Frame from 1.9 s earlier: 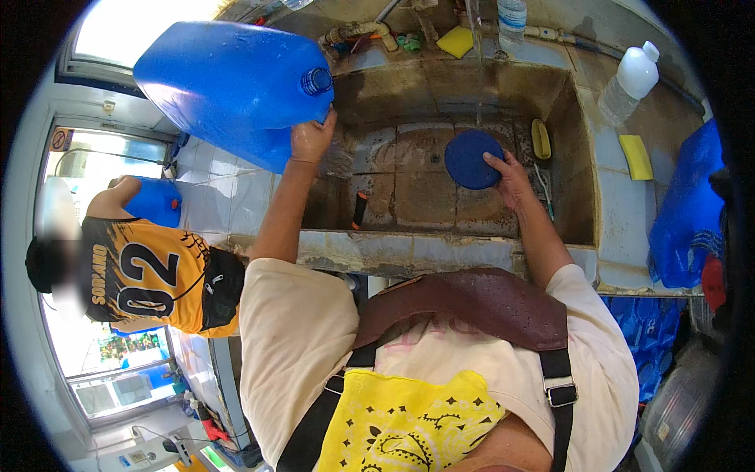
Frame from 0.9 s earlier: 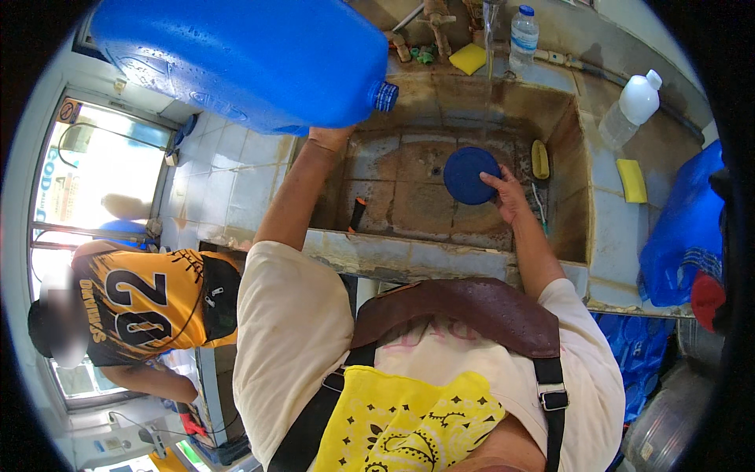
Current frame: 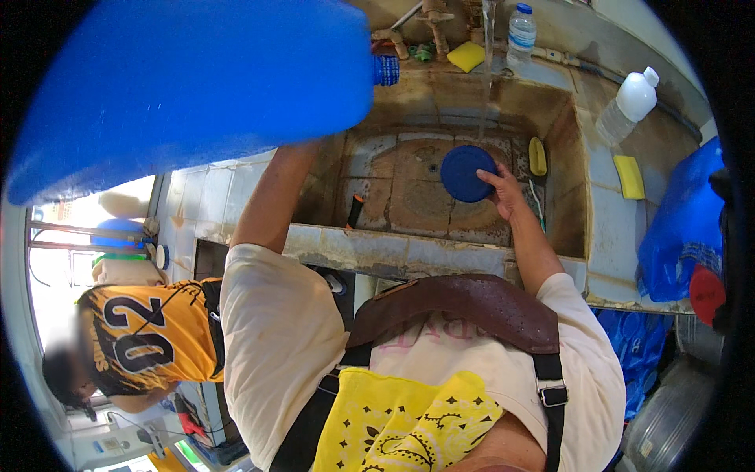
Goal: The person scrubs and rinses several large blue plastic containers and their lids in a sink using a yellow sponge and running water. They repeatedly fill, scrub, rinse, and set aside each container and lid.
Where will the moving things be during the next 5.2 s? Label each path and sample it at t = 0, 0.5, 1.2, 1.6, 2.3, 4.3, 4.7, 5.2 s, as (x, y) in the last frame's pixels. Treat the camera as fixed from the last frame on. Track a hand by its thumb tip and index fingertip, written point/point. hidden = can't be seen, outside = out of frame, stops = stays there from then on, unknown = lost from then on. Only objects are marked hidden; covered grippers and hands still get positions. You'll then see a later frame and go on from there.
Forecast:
large blue plastic jug: (195, 88) (201, 83) (258, 74) (270, 80) (250, 96) (214, 78) stops
round dark blue lid: (468, 173) (470, 173) (435, 144) (367, 108) hidden (168, 45) stops
large blue jug with red spigot: (682, 224) (682, 224) (682, 224) (682, 224) (682, 224) (698, 277) (564, 241) (446, 199)
round red lid: (707, 295) (707, 295) (707, 295) (707, 295) (707, 295) (671, 426) (650, 312) (436, 128)
blue printed plastic seal wrap: (701, 256) (701, 256) (701, 256) (701, 256) hidden hidden (653, 224) (417, 131)
left hand: (353, 85)/(347, 67) (348, 70)/(349, 56) (392, 79)/(380, 62) (291, 9)/(306, 8) (193, 166)/(188, 164) (533, 243)/(536, 197) (609, 297)/(662, 276) (380, 92)/(384, 82)
right hand: (479, 171)/(485, 160) (483, 171)/(486, 159) (461, 143)/(463, 123) (389, 102)/(407, 66) (191, 68)/(196, 24) (678, 388)/(682, 390) (630, 266)/(654, 237) (490, 163)/(512, 146)

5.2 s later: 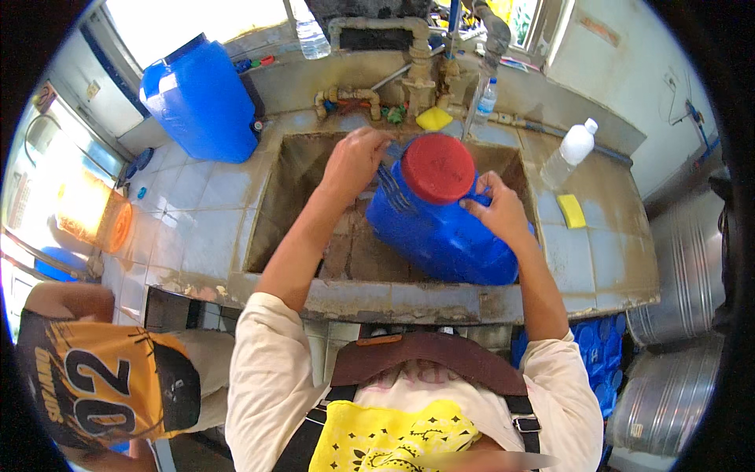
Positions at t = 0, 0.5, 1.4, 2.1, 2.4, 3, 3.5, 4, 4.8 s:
large blue jug with red spigot: (446, 224) (433, 220) (471, 204) (428, 203) (423, 189) (419, 202) (419, 211) (419, 212) (445, 190)
round red lid: (438, 168) (375, 204) (398, 168) (373, 173) (362, 179) (361, 174) (361, 179) (362, 182) (382, 167)
yellow sponge with green scouring side: (571, 210) (571, 210) (563, 212) (495, 176) (475, 145) (479, 151) (482, 153) (483, 165) (506, 147)
blue printed plastic seal wrap: (393, 183) (502, 96) hidden hidden hidden hidden hidden hidden hidden
small blue cap: hidden (504, 212) (512, 186) (485, 158) (484, 159) (481, 161) (479, 164) (478, 165) (516, 162)
left hand: (382, 139)/(385, 131) (462, 37)/(464, 38) (458, 174)/(446, 160) (440, 147)/(428, 165) (424, 142)/(416, 162) (427, 151)/(416, 170) (431, 156)/(419, 172) (434, 161)/(421, 175) (452, 149)/(435, 159)
right hand: (465, 204)/(482, 190) (409, 223)/(417, 202) (554, 208)/(564, 206) (494, 174)/(489, 172) (473, 138)/(474, 142) (467, 154)/(468, 154) (474, 167)/(474, 156) (476, 182)/(477, 168) (509, 172)/(504, 155)

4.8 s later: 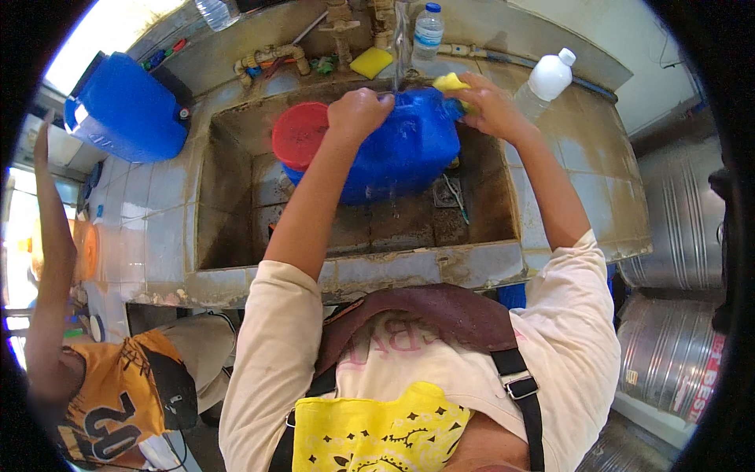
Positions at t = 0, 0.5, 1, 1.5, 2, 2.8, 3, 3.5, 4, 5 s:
large blue jug with red spigot: (380, 147) (390, 143) (383, 138) (368, 141) (361, 140) (371, 138) (373, 143) (363, 131) stops
round red lid: (301, 135) (301, 108) (332, 111) (310, 96) (310, 96) (475, 181) (571, 160) (567, 168) stops
yellow sponge with green scouring side: (452, 86) (547, 164) (555, 182) (555, 182) (555, 182) (555, 182) (555, 182) (560, 196) (580, 193) (582, 188)
clear bottle of white foamy soap: (545, 83) (545, 83) (545, 83) (545, 83) (545, 83) (545, 83) (545, 83) (545, 83) (552, 86) (551, 97)
small blue cap: (454, 109) (347, 231) stops
left hand: (389, 95)/(372, 109) (391, 102)/(379, 78) (335, 146)/(345, 94) (269, 93)/(269, 137) (285, 153)/(276, 159) (376, 156)/(369, 142) (329, 136)/(328, 120) (435, 159)/(429, 150) (544, 111)/(532, 78) (552, 122)/(536, 89)
right hand: (464, 114)/(455, 95) (543, 170)/(545, 160) (414, 102)/(421, 77) (395, 110)/(417, 91) (398, 111)/(420, 93) (487, 175)/(495, 162) (572, 166)/(579, 169) (524, 206)/(539, 192) (546, 205)/(557, 194) (564, 182)/(564, 177)

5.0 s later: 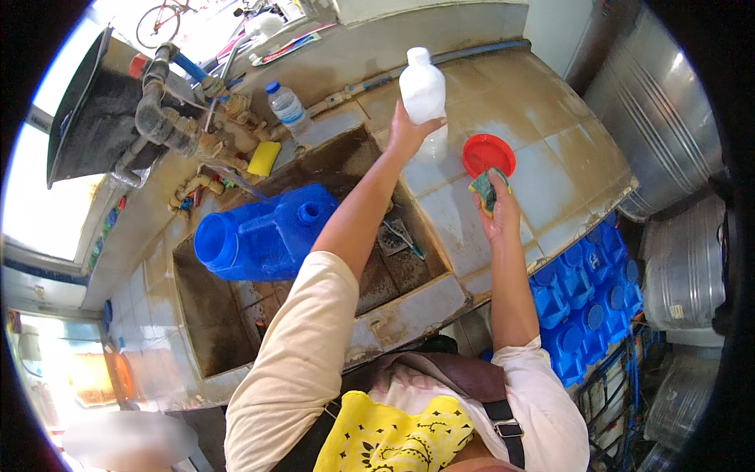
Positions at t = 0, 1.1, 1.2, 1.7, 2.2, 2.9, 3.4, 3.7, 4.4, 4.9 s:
large blue jug with red spigot: (267, 236) (274, 272) (273, 274) (273, 256) (271, 248) (301, 225) (318, 248) (299, 246) (267, 287) (266, 292)
yellow sponge with green scouring side: (488, 189) (224, 246) (227, 259) (225, 240) (202, 257) (343, 276) (294, 286) (263, 292) (231, 246) (223, 230)
left hand: (445, 124)/(415, 96) (280, 258)/(264, 253) (283, 259)/(264, 253) (283, 244)/(269, 236) (260, 287)/(253, 275) (300, 164)/(290, 157) (278, 184)/(287, 192) (252, 193)/(265, 206) (190, 274)/(207, 275) (191, 281)/(209, 280)
right hand: (490, 178)/(491, 171) (240, 222)/(240, 213) (244, 229)/(242, 218) (256, 218)/(255, 212) (247, 253)/(240, 246) (392, 249)/(391, 240) (287, 227)/(285, 218) (299, 285)/(292, 274) (257, 260)/(247, 247) (237, 233)/(229, 231)

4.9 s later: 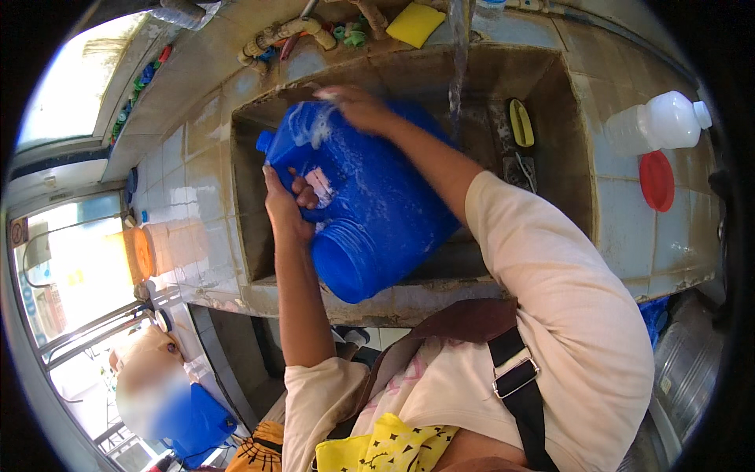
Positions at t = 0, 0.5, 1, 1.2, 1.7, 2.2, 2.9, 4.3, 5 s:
large blue jug with red spigot: (366, 195) (386, 173) (415, 147) (429, 143) (446, 138) (410, 162) (358, 203) (365, 203) (393, 205)
yellow sponge with green scouring side: (330, 100) (434, 150) (504, 204) (530, 164) (517, 122) (475, 141) (464, 144) (498, 182) hidden
left hand: (263, 165)/(291, 167) (293, 126)/(327, 128) (341, 86)/(372, 90) (385, 103)/(372, 77) (445, 58)/(433, 53) (355, 115)/(344, 123) (244, 212)/(253, 208) (261, 215)/(269, 210) (282, 207)/(290, 202)
right hand: (340, 106)/(327, 100) (452, 166)/(439, 145) (469, 206)/(518, 170) (489, 168)/(539, 137) (508, 120)/(524, 105) (456, 158)/(462, 125) (458, 147)/(460, 152) (480, 177)/(475, 170) (508, 135)/(505, 135)

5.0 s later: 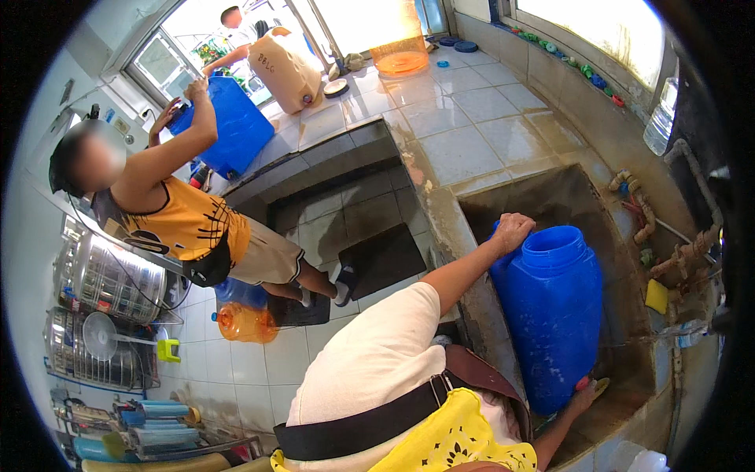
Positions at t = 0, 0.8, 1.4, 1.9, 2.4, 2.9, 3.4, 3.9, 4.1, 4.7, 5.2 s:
large blue jug with red spigot: (549, 316) (558, 328) (556, 333) (540, 295) (532, 301) (543, 306) (565, 317) (579, 319) (569, 322) (614, 347) (585, 300)
yellow sponge with green scouring side: hidden hidden hidden (564, 387) (582, 370) (619, 374) (598, 301) (582, 292) (586, 358) (592, 414) (620, 366)
left hand: (533, 225)/(531, 229) (564, 257)/(558, 266) (569, 263)/(561, 270) (520, 195)/(525, 201) (518, 196)/(521, 203) (526, 222)/(520, 237) (550, 254)/(544, 260) (572, 265)/(566, 271) (560, 266)/(555, 273) (661, 327)/(657, 337) (565, 222)/(575, 235)
right hand: (595, 381)/(589, 379) (583, 400)/(583, 403) (583, 401)/(568, 392) (557, 392)/(562, 388) (586, 367)/(583, 362) (614, 377)/(623, 377) (586, 297)/(596, 293) (575, 300)/(580, 289) (579, 351)/(592, 342) (597, 409)/(610, 412) (618, 364)/(626, 363)

